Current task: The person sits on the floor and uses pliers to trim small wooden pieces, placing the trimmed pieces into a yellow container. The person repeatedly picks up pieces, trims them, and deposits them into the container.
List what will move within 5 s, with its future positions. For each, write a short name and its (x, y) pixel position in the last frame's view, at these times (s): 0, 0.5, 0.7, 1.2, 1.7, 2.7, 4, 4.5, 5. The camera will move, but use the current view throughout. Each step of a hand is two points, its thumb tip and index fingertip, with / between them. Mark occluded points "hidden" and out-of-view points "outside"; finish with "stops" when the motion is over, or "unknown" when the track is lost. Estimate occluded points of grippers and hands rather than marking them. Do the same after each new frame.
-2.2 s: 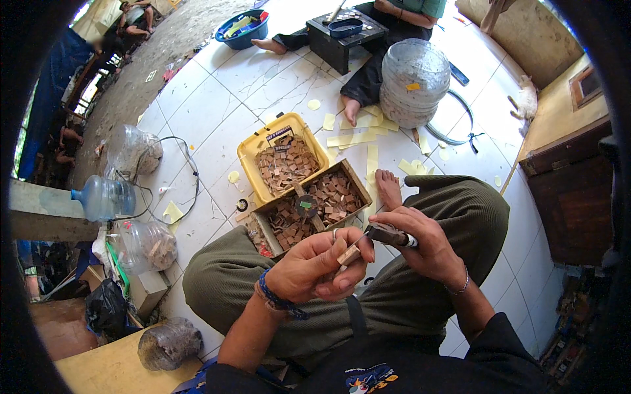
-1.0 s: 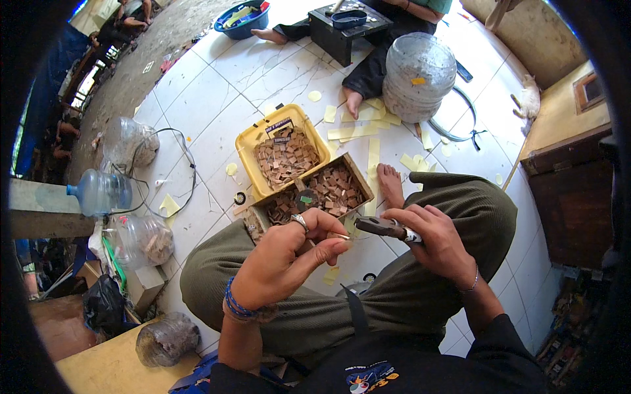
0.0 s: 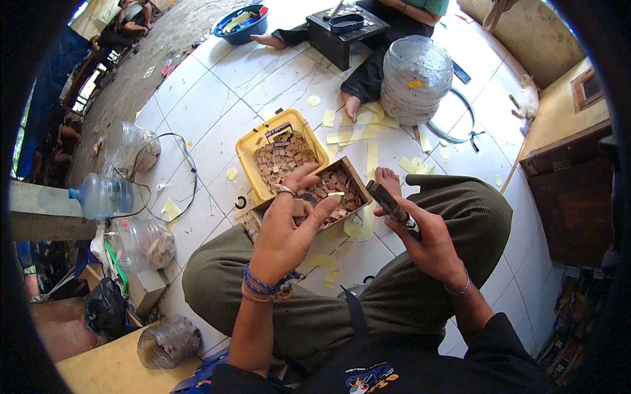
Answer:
pliers with chipped white handles: (399, 214) (387, 228) (386, 223) (386, 207) (386, 201) (387, 215) (379, 236) (399, 209) (396, 218)
small wooden piece with wire: (334, 196) (304, 187) (304, 185) (277, 188) (299, 191) (311, 211) (315, 214) (332, 205) (350, 215)
left hand: (327, 197)/(313, 175) (297, 184)/(299, 160) (298, 182)/(298, 168) (287, 191)/(275, 173) (300, 198)/(287, 179) (330, 213)/(331, 200) (325, 221)/(322, 204) (316, 206)/(327, 193) (334, 213)/(348, 204)
right hand: (389, 226)/(382, 196) (387, 239)/(372, 204) (385, 234)/(371, 202) (382, 220)/(376, 187) (394, 217)/(383, 174) (378, 231)/(373, 208) (377, 258)/(357, 238) (393, 222)/(384, 187) (409, 226)/(391, 188)

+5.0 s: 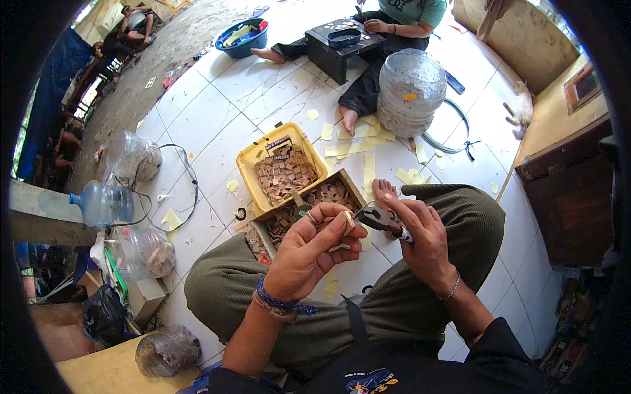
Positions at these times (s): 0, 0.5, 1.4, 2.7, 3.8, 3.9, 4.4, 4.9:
pliers with chipped white handles: (392, 226) (393, 225) (396, 242) (443, 196) (450, 209) (450, 208) (445, 207) (438, 206)
small wooden piece with wire: (348, 222) (349, 222) (348, 239) hidden hidden hidden hidden hidden
left hand: (333, 220)/(346, 211) (335, 221)/(347, 213) (338, 235)/(341, 231) (346, 261)/(345, 255) (379, 245)/(387, 250) (380, 247)/(387, 252) (381, 246)/(386, 251) (381, 248)/(389, 257)
right hand: (405, 233)/(387, 196) (408, 234)/(387, 197) (399, 251)/(380, 225) (451, 192)/(427, 179) (462, 199)/(434, 186) (461, 200)/(435, 186) (456, 197)/(432, 180) (448, 192)/(425, 177)

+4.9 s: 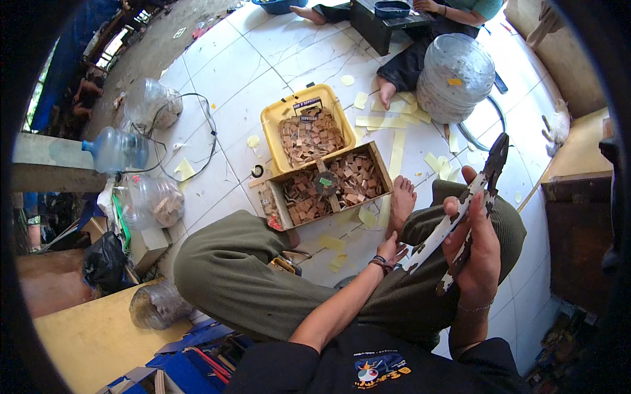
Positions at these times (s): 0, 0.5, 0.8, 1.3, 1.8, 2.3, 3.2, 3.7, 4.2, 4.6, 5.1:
pliers with chipped white handles: (471, 205) (461, 212) (463, 206) (462, 193) (460, 190) (470, 192) (444, 191) (467, 132) (451, 151) (449, 155) (450, 159)
small wooden piece with wire: hidden hidden hidden hidden hidden hidden (288, 95) (348, 109) (362, 136) (371, 143) (366, 143)
left hand: (396, 231)/(401, 241) (396, 237)/(401, 244) (395, 242)/(401, 246) (391, 242)/(397, 247) (393, 208)/(390, 207) (295, 139)/(284, 138) (294, 91)/(294, 89) (351, 122)/(353, 88) (355, 155)/(367, 119) (363, 157)/(377, 122) (360, 157)/(371, 121)
right hand: (486, 193)/(464, 170) (473, 192)/(450, 178) (473, 193)/(448, 179) (476, 189)/(447, 178) (471, 188)/(442, 178) (476, 201)/(455, 177) (428, 208)/(421, 178) (474, 146)/(478, 90) (461, 165)/(451, 105) (462, 177)/(451, 114) (458, 180)/(446, 122)

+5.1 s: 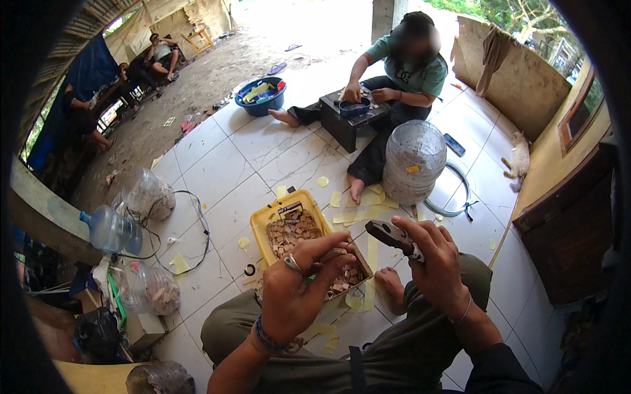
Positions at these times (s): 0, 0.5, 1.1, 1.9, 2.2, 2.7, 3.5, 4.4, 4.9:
pliers with chipped white handles: (406, 245) (397, 282) (403, 259) (409, 260) (404, 262) (409, 261) (408, 259) (401, 271) (409, 268)
small wooden piece with wire: (340, 252) (341, 273) (348, 272) (357, 275) (359, 273) (359, 274) (362, 274) (346, 294) hidden
left hand: (338, 262)/(342, 237) (332, 280)/(339, 266) (343, 283)/(350, 251) (344, 276)/(351, 257) (349, 275)/(359, 254) (348, 274)/(363, 252) (348, 277)/(366, 253) (339, 295)/(337, 283) (305, 259)/(289, 245)
right hand: (416, 258)/(397, 221) (392, 306)/(374, 294) (401, 266)/(392, 226) (399, 261)/(395, 229) (402, 265)/(393, 233) (410, 259)/(398, 229) (397, 266)/(398, 230) (407, 282)/(388, 258) (422, 277)/(408, 259)

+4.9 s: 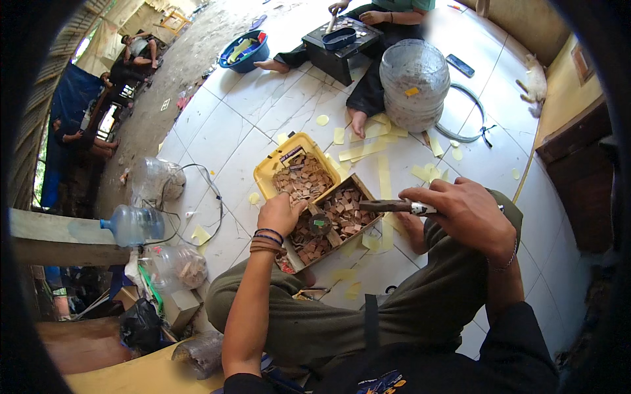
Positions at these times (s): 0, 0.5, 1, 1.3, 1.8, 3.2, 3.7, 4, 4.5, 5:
pliers with chipped white handles: (412, 207) (422, 242) (421, 254) (420, 258) (405, 205) (370, 186) (380, 188) (383, 187) (387, 194) (382, 214)
small wooden piece with wire: hidden hidden hidden hidden hidden (303, 194) (316, 192) (319, 191) (317, 202) (316, 207)
left hand: (308, 206)/(290, 194) (287, 209)/(283, 205) (300, 202)/(299, 193) (300, 204)/(296, 199) (250, 158)/(246, 144) (306, 200)/(304, 172) (314, 205)/(314, 177) (317, 206)/(315, 176) (315, 212)/(313, 194) (306, 217)/(309, 190)
right hand: (429, 217)/(409, 195) (419, 244)/(406, 236) (420, 268)/(393, 248) (415, 271)/(392, 254) (380, 226)/(366, 218) (398, 197)/(362, 157) (397, 196)/(365, 156) (401, 202)/(370, 162) (394, 213)/(371, 179) (382, 235)/(363, 219)

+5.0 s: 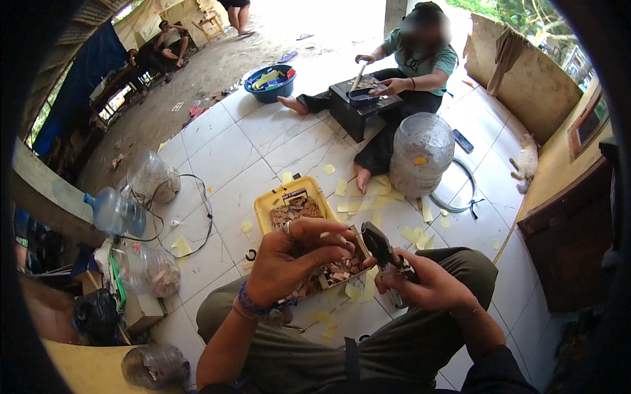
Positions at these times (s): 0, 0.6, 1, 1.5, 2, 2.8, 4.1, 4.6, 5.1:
pliers with chipped white handles: (390, 260) (401, 242) (396, 242) (401, 246) (401, 246) (400, 243) (413, 231) (401, 299) (399, 291)
small wooden piece with wire: (345, 243) (344, 238) (348, 241) (351, 244) (353, 244) (346, 239) (331, 252) hidden hidden
left hand: (335, 250)/(342, 228) (336, 245)/(344, 222) (338, 245)/(349, 227) (342, 247)/(352, 229) (344, 248)/(356, 231) (341, 240)/(347, 226) (326, 248)/(327, 238) (278, 233)/(275, 224) (289, 226)/(291, 217)
right hand: (388, 278)/(372, 263) (414, 257)/(394, 212) (410, 257)/(386, 215) (407, 260)/(389, 220) (408, 259)/(389, 222) (409, 259)/(393, 219) (423, 252)/(409, 216) (398, 311)/(373, 294) (395, 307)/(368, 285)

